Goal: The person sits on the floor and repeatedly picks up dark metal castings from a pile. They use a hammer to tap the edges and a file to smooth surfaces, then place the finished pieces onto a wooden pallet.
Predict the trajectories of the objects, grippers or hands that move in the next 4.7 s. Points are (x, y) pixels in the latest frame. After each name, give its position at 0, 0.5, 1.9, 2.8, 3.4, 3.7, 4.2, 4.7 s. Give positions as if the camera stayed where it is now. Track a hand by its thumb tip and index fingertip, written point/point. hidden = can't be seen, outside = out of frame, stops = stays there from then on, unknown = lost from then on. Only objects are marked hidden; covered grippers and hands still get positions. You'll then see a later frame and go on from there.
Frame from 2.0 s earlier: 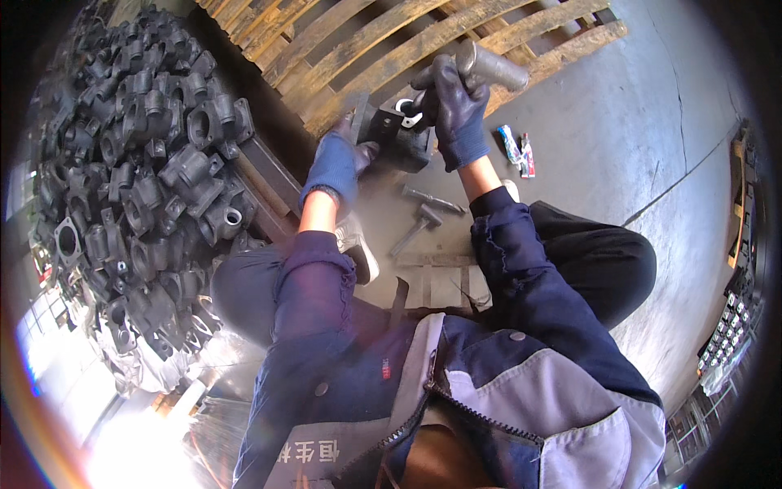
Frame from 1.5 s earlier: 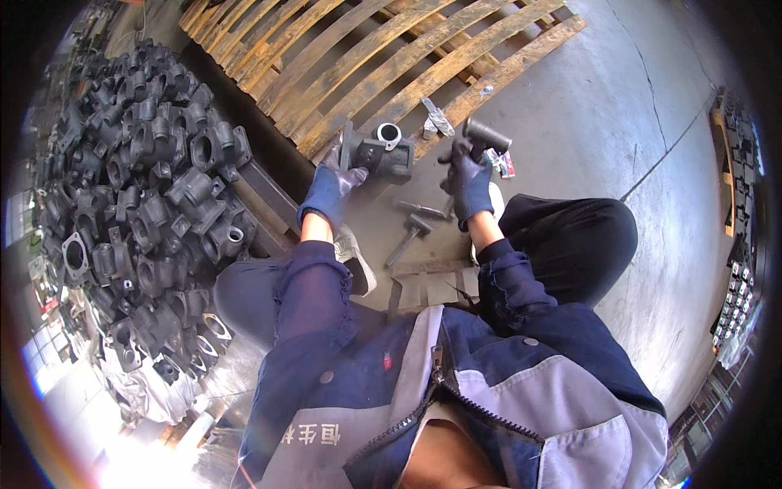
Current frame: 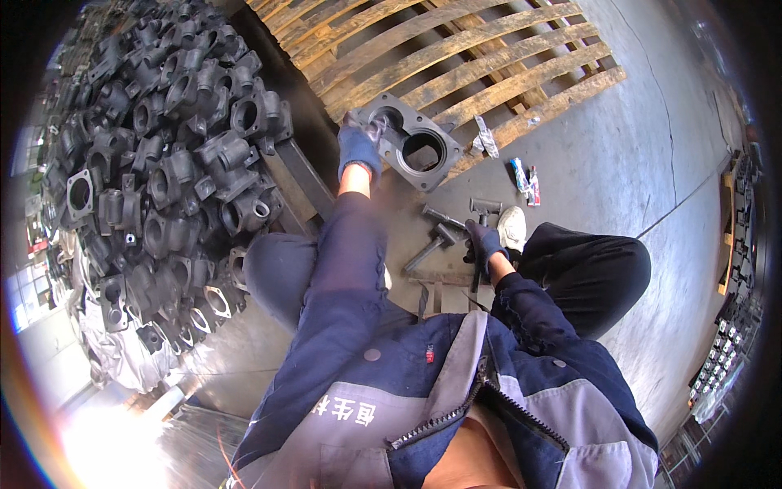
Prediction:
steel hammer with cylindrical head: (484, 220) (482, 217) (488, 218) (484, 219) (521, 172) (490, 158) (446, 126) (396, 85)
steel punch: (444, 219) (444, 219) hidden (432, 226) (357, 83) (363, 87) (413, 85) (386, 89)
left hand: (380, 120)/(364, 111) (425, 173)/(414, 148) (457, 210)/(458, 214) (442, 233)/(444, 229) (371, 87)/(381, 89) (377, 93)/(384, 89) (403, 93)/(404, 82) (379, 85)/(386, 76)
right hand: (467, 221)/(464, 233) (463, 220)/(460, 232) (492, 211)/(487, 212) (477, 228)/(477, 232) (513, 198)/(501, 203) (490, 188)/(474, 193) (445, 151)/(441, 158) (405, 119)/(408, 120)

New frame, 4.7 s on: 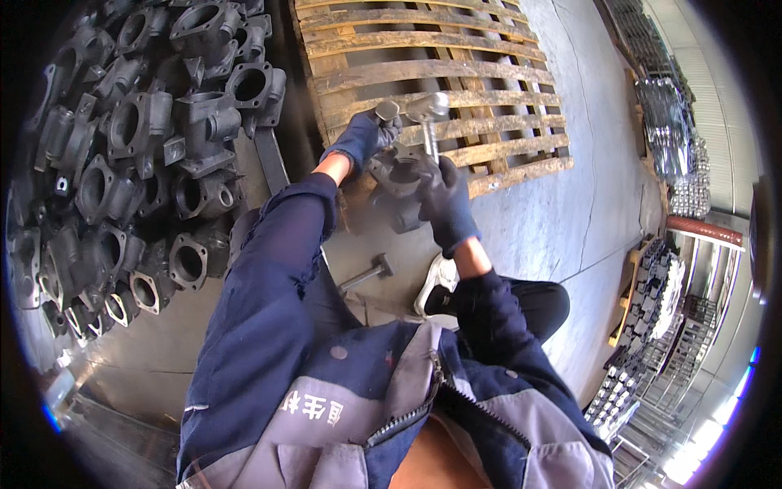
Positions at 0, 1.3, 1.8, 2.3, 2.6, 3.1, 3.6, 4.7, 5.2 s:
steel hammer with cylindrical head: (429, 131) (456, 124) (454, 130) (436, 132) (464, 110) (476, 80) (455, 103) (493, 134) (510, 90)
steel punch: (387, 117) (382, 110) (402, 126) (395, 130) (388, 113) (395, 124) (391, 117) (390, 120) (391, 130)
left hand: (382, 111)/(391, 106) (379, 107)/(387, 105) (398, 127)/(401, 123) (391, 119)/(402, 118) (386, 114)/(396, 113) (392, 137)/(396, 132) (392, 130)/(397, 125) (391, 120)/(401, 127) (390, 141)/(393, 134)
right hand: (427, 165)/(423, 164) (446, 158)/(436, 162) (450, 164)/(441, 165) (429, 161)/(429, 158) (455, 153)/(444, 157) (441, 135)/(443, 122) (446, 144)/(439, 151) (476, 173)/(463, 173) (468, 152)/(468, 133)

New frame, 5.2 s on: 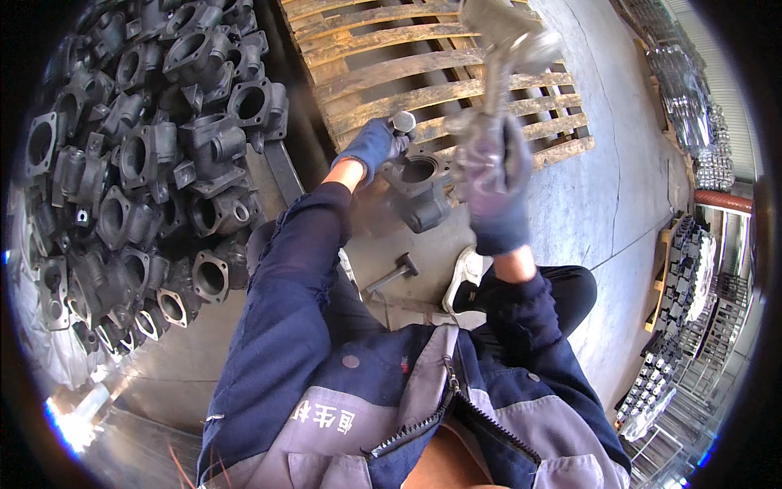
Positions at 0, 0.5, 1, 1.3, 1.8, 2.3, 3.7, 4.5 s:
dark flanged metal casting: (417, 188) (417, 188) (417, 188) (417, 188) (417, 188) (422, 186) (434, 199) (401, 65)
steel hammer with cylindrical head: (499, 70) (507, 161) (474, 227) (452, 244) (427, 256) (435, 270) stops
steel punch: (402, 127) (412, 105) (476, 195) (462, 213) (442, 239) (425, 261) stops
small flat silver scraper: hidden hidden hidden (463, 185) (463, 185) (482, 197) (464, 185) (464, 185)
left hand: (402, 139)/(405, 131) (413, 100)/(431, 105) (484, 204)/(490, 194) (405, 157)/(399, 147) (419, 151)/(405, 147) (434, 193)/(423, 182) (433, 237)/(431, 222) (374, 45)/(370, 54)
right hand: (470, 144)/(469, 123) (484, 193)/(479, 191) (468, 237)/(454, 238) (434, 242)/(425, 245) (425, 248)/(421, 247) (485, 224)/(478, 201) (494, 152)/(493, 152) (557, 215)/(549, 220)

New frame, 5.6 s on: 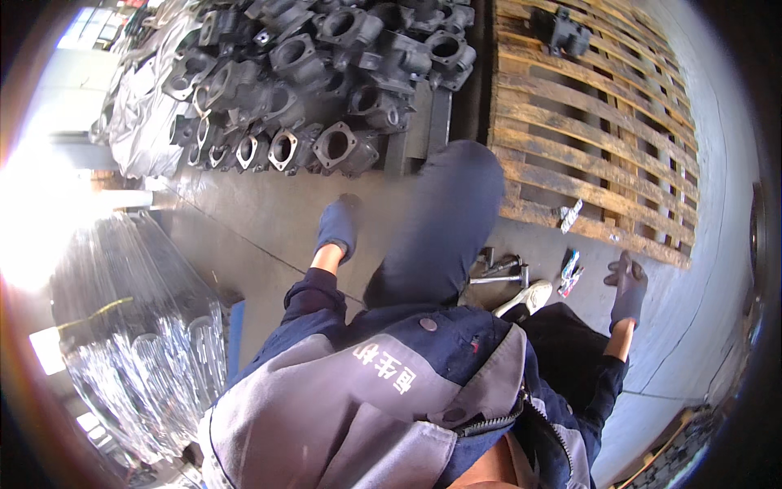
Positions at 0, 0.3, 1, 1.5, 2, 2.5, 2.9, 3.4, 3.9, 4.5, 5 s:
dark flanged metal casting: (346, 148) (337, 148) (383, 183) (536, 137) (528, 166) (528, 166) (536, 172) (533, 223) (633, 181) (666, 188) (656, 192)
small flat silver scraper: (571, 216) (571, 216) (571, 216) (571, 216) (571, 216) (570, 268) (564, 266) (556, 264) stops
left hand: (357, 209)/(354, 202) (354, 154)/(341, 145) (367, 154)/(365, 146) (525, 139)/(523, 128) (520, 132)/(516, 124) (491, 148)/(473, 151) (506, 162)/(494, 162) (524, 180)/(507, 183) (570, 142)/(571, 118) (618, 125)/(625, 126) (597, 142)/(603, 108)
right hand: (626, 251)/(615, 264) (621, 247)/(613, 258) (634, 240)/(628, 239) (654, 232)/(641, 234) (571, 226)/(573, 238) (554, 265)/(554, 276) (549, 184)/(542, 185) (529, 240)/(521, 230) (658, 207)/(644, 207) (684, 218)/(668, 210) (677, 214)/(661, 214)

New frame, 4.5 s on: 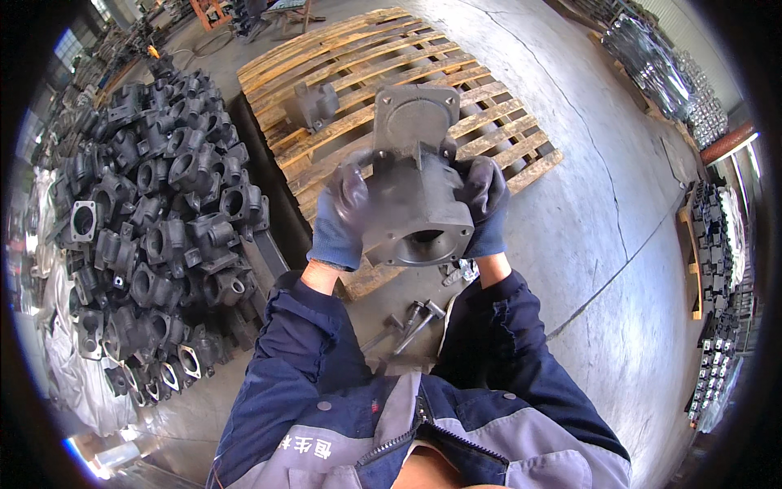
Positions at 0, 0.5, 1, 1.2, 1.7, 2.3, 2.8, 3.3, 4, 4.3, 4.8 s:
dark flanged metal casting: (417, 178) (426, 182) (417, 184) (414, 187) (421, 200) (403, 190) (371, 249) (396, 258) (385, 252) (388, 246) (402, 223)
left hand: (356, 168)/(372, 155) (364, 189)/(349, 158) (364, 181)/(365, 156) (358, 188)/(357, 155) (360, 209)/(352, 203) (338, 188)/(339, 183) (319, 232)/(310, 252) (349, 232)/(347, 246) (335, 220)/(333, 230) (330, 216)/(333, 227) (311, 207)/(325, 201)
right hand: (478, 165)/(466, 170) (481, 160)/(468, 176) (455, 169)/(450, 163) (446, 170)/(442, 171) (427, 174)/(432, 185) (443, 172)/(429, 172) (397, 240)/(383, 247) (399, 268)/(386, 270) (389, 261)/(376, 261) (405, 250)/(390, 251) (439, 214)/(416, 220)

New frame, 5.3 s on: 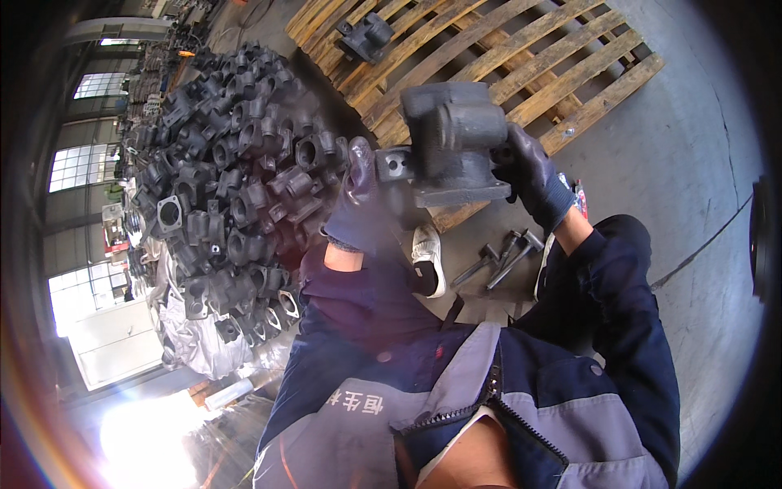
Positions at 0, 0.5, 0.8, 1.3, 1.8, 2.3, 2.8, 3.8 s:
dark flanged metal casting: (446, 144) (417, 138) (399, 158) (394, 155) (392, 158) (392, 162) (432, 151) (462, 188)
right hand: (506, 135)/(490, 142) (481, 151)/(466, 143) (447, 204)/(453, 151) (434, 200)/(442, 148) (412, 214)/(452, 169) (405, 231)/(431, 166) (487, 134)/(483, 144) (501, 189)/(498, 197)

